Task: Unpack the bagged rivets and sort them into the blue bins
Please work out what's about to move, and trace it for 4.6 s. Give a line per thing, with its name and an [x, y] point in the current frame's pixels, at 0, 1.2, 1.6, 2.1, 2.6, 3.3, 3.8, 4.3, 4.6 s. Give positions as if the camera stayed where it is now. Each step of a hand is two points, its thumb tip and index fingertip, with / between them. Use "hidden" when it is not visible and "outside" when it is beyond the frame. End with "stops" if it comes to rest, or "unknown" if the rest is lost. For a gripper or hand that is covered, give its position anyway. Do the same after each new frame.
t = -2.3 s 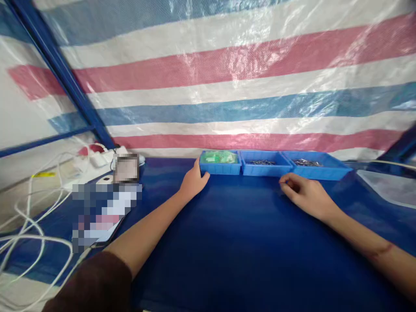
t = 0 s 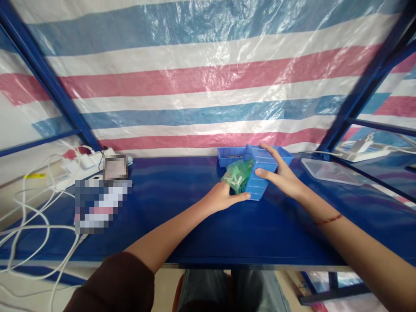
blue plastic bin: [259, 172] [191, 146] [193, 159] [199, 157] stops
blue plastic bin: [231, 156] [231, 156] [231, 156] [231, 156] [231, 156] [292, 184] [306, 196] [299, 182] [272, 177]
pile of green rivet bags: [238, 176] [235, 196] [231, 196] [224, 199] [233, 196] [230, 197] [228, 199] [221, 195] [223, 199]
bunch of loose metal rivets: [233, 156] [233, 156] [233, 156] [233, 156] [233, 156] [293, 183] [302, 195] [292, 182] [259, 187]
left hand: [250, 198]/[247, 177] [192, 164]/[189, 162] [191, 168]/[190, 165] [202, 169]/[200, 152] [230, 211]/[227, 175] [244, 204]/[234, 187] [250, 190]/[259, 185] [216, 169]/[224, 166] [227, 202]/[225, 181]
right hand: [255, 169]/[259, 145] [244, 180]/[240, 156] [246, 190]/[241, 172] [237, 208]/[227, 181] [239, 164]/[234, 158] [316, 196]/[312, 191] [319, 208]/[319, 185] [310, 188]/[312, 158] [280, 181]/[270, 151]

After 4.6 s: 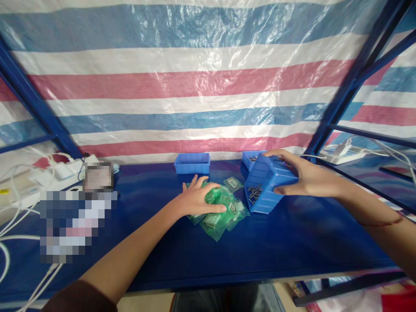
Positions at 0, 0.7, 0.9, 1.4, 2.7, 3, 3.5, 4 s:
blue plastic bin: [268, 184] [253, 184] [263, 181] [249, 140] [229, 162] stops
pile of green rivet bags: [220, 209] [219, 207] [221, 207] [219, 205] [219, 205] [224, 204] [223, 205] [228, 202]
bunch of loose metal rivets: [255, 193] [242, 197] [248, 198] [248, 198] [248, 198] [249, 194] stops
left hand: [224, 211]/[221, 188] [233, 210]/[228, 182] [232, 209]/[228, 183] [222, 189]/[219, 172] [204, 175]/[201, 162] [231, 220]/[228, 186] [231, 215]/[227, 187] [223, 192]/[224, 181]
right hand: [276, 187]/[265, 157] [255, 186]/[230, 164] [265, 184]/[239, 164] [258, 149]/[260, 130] [245, 177]/[238, 176] [243, 198]/[238, 180] [245, 198]/[247, 201] [241, 174]/[239, 183]

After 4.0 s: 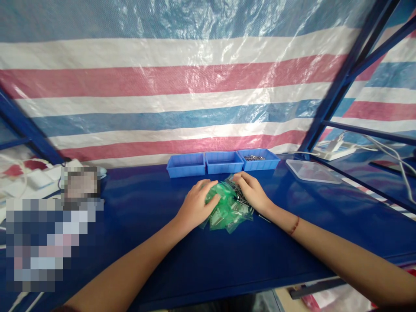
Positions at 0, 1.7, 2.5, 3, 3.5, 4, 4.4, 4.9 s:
blue plastic bin: [258, 159] hidden [258, 174] [250, 172] [256, 173] [259, 173] stops
bunch of loose metal rivets: [254, 158] hidden [249, 189] [240, 189] [242, 189] [243, 189] stops
left hand: [218, 195]/[219, 183] [227, 217]/[222, 188] [229, 221]/[220, 183] [294, 261]/[287, 236] [287, 246]/[270, 233] [302, 245]/[294, 235] [289, 233]/[281, 237] [269, 240]/[271, 240]

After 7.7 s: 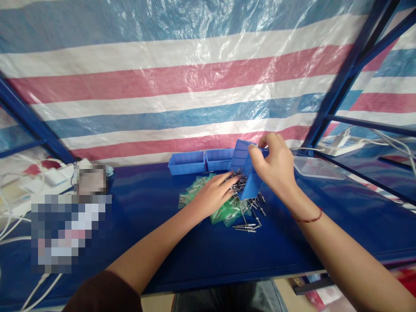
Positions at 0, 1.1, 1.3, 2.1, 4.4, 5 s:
blue plastic bin: [247, 168] [247, 168] [242, 165] [237, 165] [257, 155] [257, 155]
bunch of loose metal rivets: [244, 190] [243, 189] [244, 191] [247, 198] [245, 194] [245, 194]
left hand: [232, 191]/[240, 177] [232, 191]/[237, 178] [233, 192]/[237, 178] [237, 193]/[239, 184] [191, 171]/[191, 163] [192, 172]/[191, 163]
right hand: [254, 147]/[261, 150] [248, 156]/[256, 159] [243, 159]/[251, 160] [236, 164]/[242, 163] [275, 150]/[269, 153] [277, 146]/[278, 144]

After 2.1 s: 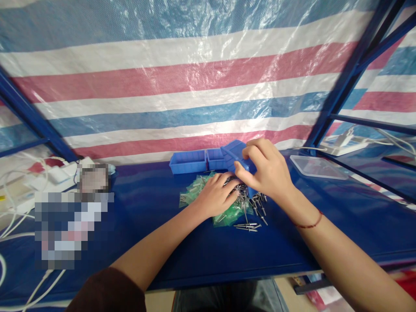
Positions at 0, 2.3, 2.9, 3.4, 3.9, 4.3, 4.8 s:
blue plastic bin: [239, 162] [258, 154] stops
bunch of loose metal rivets: [248, 198] [246, 193] [246, 193] [246, 193] [246, 193] [242, 194] [241, 191]
left hand: [238, 192]/[241, 183] [192, 170]/[192, 162] [193, 171]/[192, 162] [193, 172]/[192, 162] [193, 172]/[192, 161] [234, 200]/[232, 178] [237, 201]/[235, 183]
right hand: [237, 163]/[244, 162] [276, 149]/[270, 153] [278, 145]/[280, 143] [262, 157]/[259, 159] [261, 153]/[260, 152] [244, 206]/[236, 179] [242, 189]/[241, 187]

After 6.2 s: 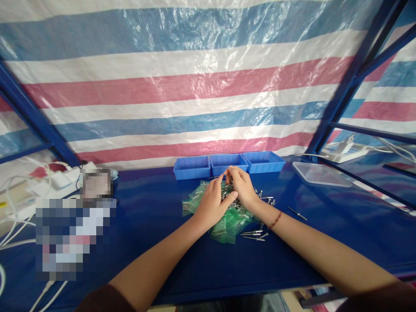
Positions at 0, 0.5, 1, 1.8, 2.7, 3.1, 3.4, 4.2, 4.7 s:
pile of green rivet bags: [218, 214] [218, 213] [218, 213] [220, 208] [224, 207] [225, 206] [227, 206] [226, 201] [226, 203]
bunch of loose metal rivets: [232, 193] [241, 199] [246, 199] [239, 197] [244, 196] [239, 197] [236, 196] [231, 202] [226, 207]
left hand: [234, 194]/[226, 175] [221, 192]/[230, 182] [226, 189]/[227, 175] [233, 215]/[229, 192] [219, 216]/[216, 187] [223, 222]/[217, 187] [231, 229]/[229, 195] [214, 172]/[217, 182] [222, 181]/[224, 185]
right hand: [231, 166]/[227, 177] [238, 170]/[235, 172] [249, 181]/[246, 177] [241, 203]/[240, 195] [264, 206]/[260, 191] [252, 219]/[247, 188] [245, 199]/[239, 184] [228, 183]/[228, 188] [227, 193]/[227, 194]

